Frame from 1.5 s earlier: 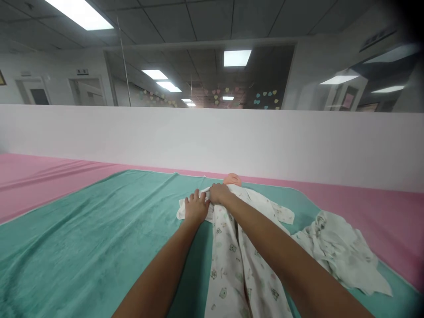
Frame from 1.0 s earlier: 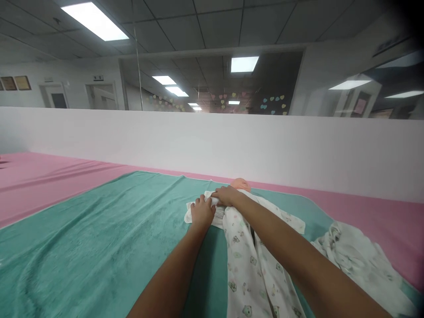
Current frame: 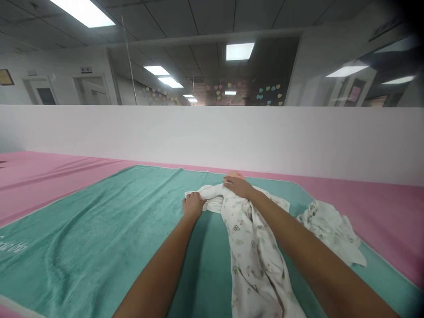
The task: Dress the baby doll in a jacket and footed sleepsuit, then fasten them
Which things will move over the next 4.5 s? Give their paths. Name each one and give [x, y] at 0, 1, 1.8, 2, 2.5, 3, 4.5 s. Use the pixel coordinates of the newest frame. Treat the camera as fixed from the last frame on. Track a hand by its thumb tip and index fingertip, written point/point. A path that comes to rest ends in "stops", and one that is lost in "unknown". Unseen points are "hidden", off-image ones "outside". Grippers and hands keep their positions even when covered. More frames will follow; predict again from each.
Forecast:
baby doll: [235, 194] [243, 192] [230, 195] [229, 192] [232, 193] [228, 194] [231, 203]
white baby jacket: [215, 203] [272, 211] [268, 213] [266, 214] [264, 213] [262, 213] [265, 213]
patterned baby pants: [256, 256] [256, 256] [256, 256] [256, 256] [256, 256] [256, 256] [240, 257]
left hand: [205, 200]/[199, 197] [262, 199]/[256, 191] [257, 204]/[259, 198] [253, 203]/[255, 194] [257, 196]/[251, 190] [258, 197]/[252, 189] [221, 208]/[214, 200]
right hand: [226, 185]/[224, 179] [277, 198]/[279, 200] [277, 199]/[275, 204] [281, 203]/[277, 205] [280, 206]/[277, 206] [278, 206]/[275, 204] [246, 204]/[255, 211]

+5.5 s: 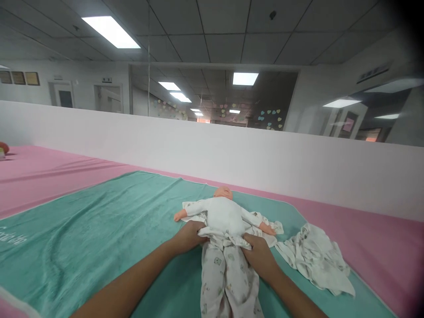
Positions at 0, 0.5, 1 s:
patterned baby pants: [229, 274] [233, 282] [242, 285]
left hand: [210, 238]/[206, 239] [210, 259]/[213, 245] [216, 257]/[213, 255]
right hand: [240, 241]/[246, 251] [246, 261]/[249, 255] [250, 276]/[256, 280]

